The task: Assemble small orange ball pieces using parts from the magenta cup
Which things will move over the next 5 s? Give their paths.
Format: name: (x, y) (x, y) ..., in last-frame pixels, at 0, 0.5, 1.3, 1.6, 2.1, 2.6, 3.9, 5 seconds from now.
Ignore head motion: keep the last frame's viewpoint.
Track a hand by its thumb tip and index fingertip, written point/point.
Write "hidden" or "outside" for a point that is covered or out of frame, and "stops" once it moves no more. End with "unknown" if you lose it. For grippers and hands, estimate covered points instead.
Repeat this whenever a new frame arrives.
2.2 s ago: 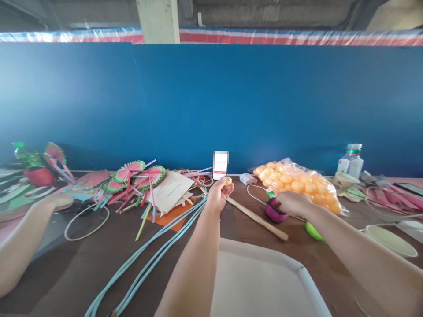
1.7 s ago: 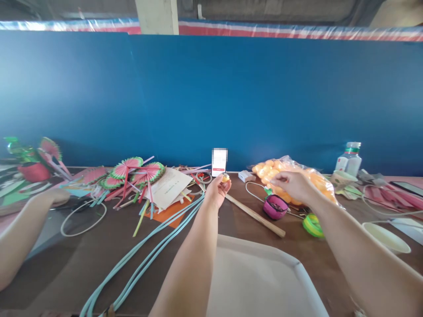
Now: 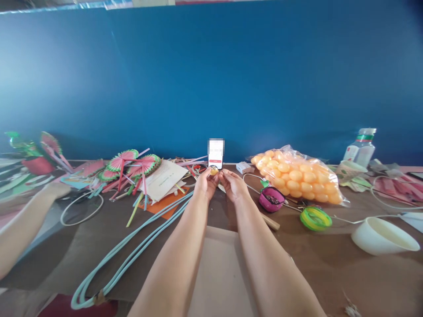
left hand: (211, 167)/(213, 167) (211, 167)/(212, 166) (214, 168)/(216, 165) (215, 167)/(216, 167) (216, 166)/(218, 166) (216, 165)/(219, 164) (216, 165)/(218, 159) (216, 164)/(218, 159)

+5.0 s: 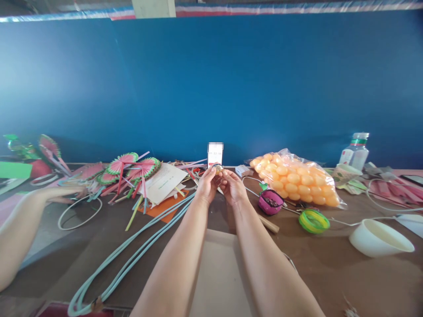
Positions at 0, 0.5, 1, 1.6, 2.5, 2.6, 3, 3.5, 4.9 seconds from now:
small orange ball piece with metal rim: (219, 170) (219, 170) (219, 171) (218, 172) (217, 173) (217, 172) (216, 172) (213, 171) (204, 176)
wooden-handled hammer: (256, 215) (256, 215) (256, 215) (256, 215) (256, 215) (256, 215) (256, 215) (256, 215) (237, 191)

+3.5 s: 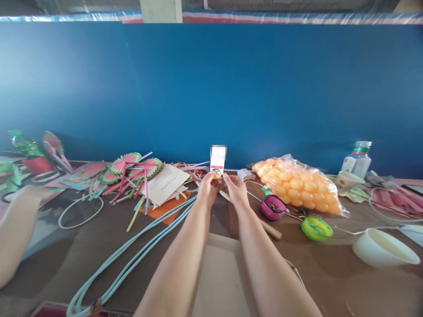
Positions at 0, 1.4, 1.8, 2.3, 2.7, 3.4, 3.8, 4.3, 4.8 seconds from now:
small orange ball piece with metal rim: (216, 174) (207, 178) stops
wooden-handled hammer: (254, 217) (241, 195) stops
left hand: (214, 170)/(215, 171) (203, 175)/(204, 175) stops
right hand: (223, 175)/(225, 178) (227, 182)/(225, 176) stops

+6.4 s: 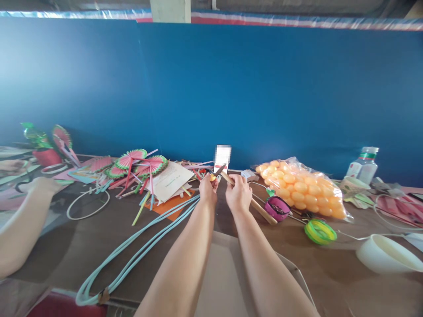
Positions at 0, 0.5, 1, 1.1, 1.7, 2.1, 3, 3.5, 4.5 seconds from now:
small orange ball piece with metal rim: (213, 178) (213, 177) (212, 177) (212, 178) (212, 178) (212, 178) (211, 178) (213, 177) (229, 175)
wooden-handled hammer: (247, 195) (247, 195) (247, 195) (246, 196) (246, 196) (246, 196) (252, 214) (251, 214) (256, 217)
left hand: (208, 174)/(209, 174) (208, 174)/(210, 174) (208, 174)/(209, 175) (208, 174)/(210, 175) (209, 174)/(210, 175) (209, 174)/(209, 174) (208, 173)/(208, 174) (209, 173)/(210, 174) (226, 171)/(229, 171)
right hand: (232, 183)/(230, 177) (231, 183)/(229, 177) (232, 183)/(229, 177) (231, 183)/(229, 177) (232, 183)/(230, 177) (231, 184)/(229, 177) (232, 197)/(230, 193) (232, 198)/(230, 195) (233, 174)/(231, 171)

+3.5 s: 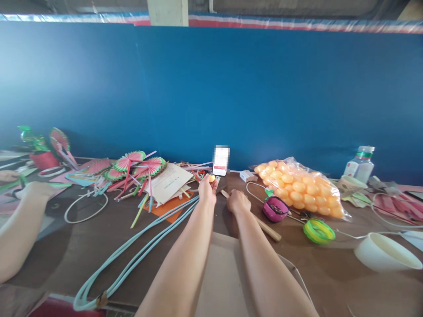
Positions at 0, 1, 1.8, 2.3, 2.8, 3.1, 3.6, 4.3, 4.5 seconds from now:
small orange ball piece with metal rim: (211, 178) (227, 176) stops
left hand: (208, 174)/(209, 175) (225, 171)/(227, 172) (226, 171)/(229, 170) (226, 171)/(229, 171) (226, 170)/(228, 172) (221, 167)/(229, 172) (228, 172)/(230, 173) stops
right hand: (231, 198)/(229, 196) (232, 174)/(230, 172) stops

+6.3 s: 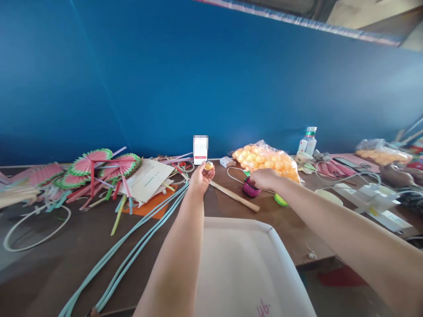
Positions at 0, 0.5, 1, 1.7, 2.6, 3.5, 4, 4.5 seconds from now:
small orange ball piece with metal rim: (208, 166) (208, 167) (202, 168) (199, 168) (203, 165) stops
tiny metal part: hidden hidden (216, 158) (207, 166) (208, 164) stops
left hand: (205, 162)/(208, 162) (204, 162)/(208, 163) (199, 163)/(202, 165) (195, 164)/(198, 165) (197, 161)/(204, 161) stops
right hand: (256, 188)/(258, 188) (257, 180)/(253, 182) (217, 156)/(222, 156) (208, 165)/(211, 164) stops

